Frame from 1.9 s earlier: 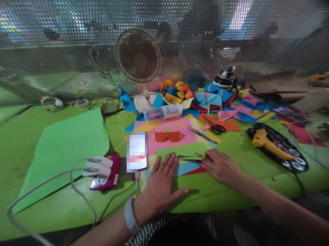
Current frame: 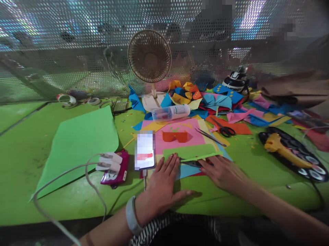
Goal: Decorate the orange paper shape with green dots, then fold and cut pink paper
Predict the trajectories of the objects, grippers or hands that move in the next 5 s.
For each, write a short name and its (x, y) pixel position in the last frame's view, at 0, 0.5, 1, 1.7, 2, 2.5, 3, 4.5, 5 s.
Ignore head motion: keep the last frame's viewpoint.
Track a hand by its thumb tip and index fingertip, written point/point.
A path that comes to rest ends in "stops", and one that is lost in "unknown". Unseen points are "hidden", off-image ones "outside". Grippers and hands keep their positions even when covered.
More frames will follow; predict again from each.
red and black utility knife: (199, 165) (199, 165) (197, 165) (200, 164) (197, 164) (198, 165) (196, 166) stops
left hand: (191, 195)/(182, 158) (188, 196)/(179, 158) (187, 197)/(178, 160) (194, 198)/(183, 160) (191, 197)/(180, 160) (190, 197)/(180, 161) (191, 197)/(179, 161) (187, 192)/(175, 160) (188, 190)/(174, 159)
right hand: (204, 169)/(197, 160) (204, 169)/(198, 161) (201, 169)/(195, 161) (203, 168)/(199, 160) (202, 168)/(197, 160) (201, 169)/(196, 161) (200, 170)/(196, 162) (197, 169)/(192, 160) (197, 169)/(193, 162)

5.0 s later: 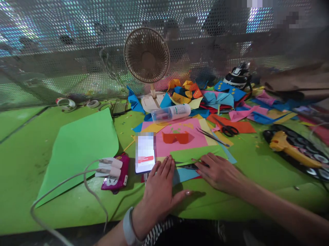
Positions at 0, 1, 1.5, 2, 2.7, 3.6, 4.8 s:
red and black utility knife: (196, 167) (202, 169) (221, 162) (223, 157) (230, 139) (269, 130) (237, 136)
left hand: (191, 194)/(176, 162) (194, 162)/(192, 156) (190, 162)/(192, 161) (191, 162)/(193, 163) unknown
right hand: (199, 171)/(195, 164) (209, 177)/(202, 168) (232, 167)/(221, 157) (232, 162)/(223, 151) (234, 144)/(229, 135) (271, 140)/(258, 126) (236, 133)/(231, 128)

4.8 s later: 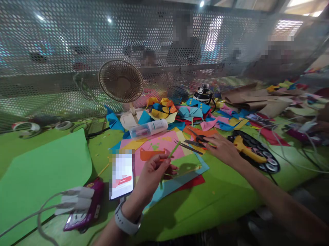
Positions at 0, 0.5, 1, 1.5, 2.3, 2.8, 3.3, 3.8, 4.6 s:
black-handled scissors: (198, 138) (198, 138) (197, 138) (203, 133) (179, 173) (176, 182) (177, 185) stops
thin green paper strip: (171, 154) (166, 174) (164, 182) (152, 185) (153, 185) (157, 194) (159, 198) stops
left hand: (172, 159)/(172, 160) (169, 170)/(168, 172) (166, 180)/(167, 184) (156, 179)/(158, 182) (152, 176)/(153, 179) (152, 177)/(152, 180) (155, 177)/(154, 181) stops
right hand: (206, 143)/(203, 139) (212, 138)/(210, 138) (202, 142)/(207, 142) (206, 136)/(208, 134) (182, 177)/(186, 179) (177, 189)/(184, 188) (178, 197)/(184, 192) stops

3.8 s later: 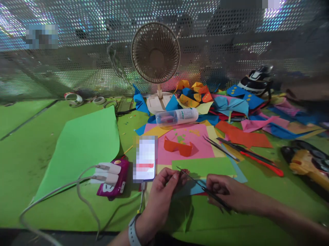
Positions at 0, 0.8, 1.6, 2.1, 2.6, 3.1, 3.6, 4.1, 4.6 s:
thin green paper strip: (185, 197) (185, 199) (183, 206) (182, 205) (182, 205) (182, 206) (169, 199) stops
left hand: (182, 173)/(179, 176) (182, 173)/(178, 176) (181, 171)/(181, 171) (179, 171)/(179, 170) (179, 170)/(181, 170) stops
right hand: (204, 202)/(212, 197) (202, 201)/(212, 196) (202, 195)/(211, 192) (201, 194)/(211, 192) (202, 193)/(213, 194) (202, 194)/(212, 195) (203, 192)/(214, 192) (203, 191)/(213, 193) (205, 195)/(214, 194)

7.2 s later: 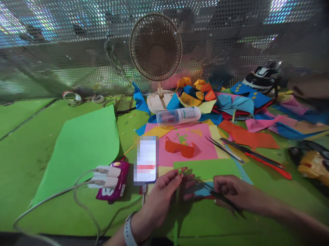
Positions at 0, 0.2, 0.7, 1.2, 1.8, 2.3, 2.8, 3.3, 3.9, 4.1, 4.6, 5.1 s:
left hand: (184, 175)/(187, 171) (185, 177)/(189, 174) (188, 179)/(193, 177) (188, 179)/(192, 178) (187, 179)/(192, 179) (186, 178)/(191, 178) (188, 180)/(191, 179) (188, 179)/(190, 179) (188, 179)/(192, 180) (188, 179)/(192, 181) (187, 178)/(190, 178) (186, 178)/(190, 177)
right hand: (210, 202)/(218, 199) (211, 204)/(219, 200) (215, 206)/(223, 199) (215, 205)/(224, 198) (213, 197)/(222, 196) (213, 199)/(222, 198) (214, 200)/(223, 198) (216, 201)/(224, 198) (214, 197)/(223, 196) (214, 199)/(223, 196) stops

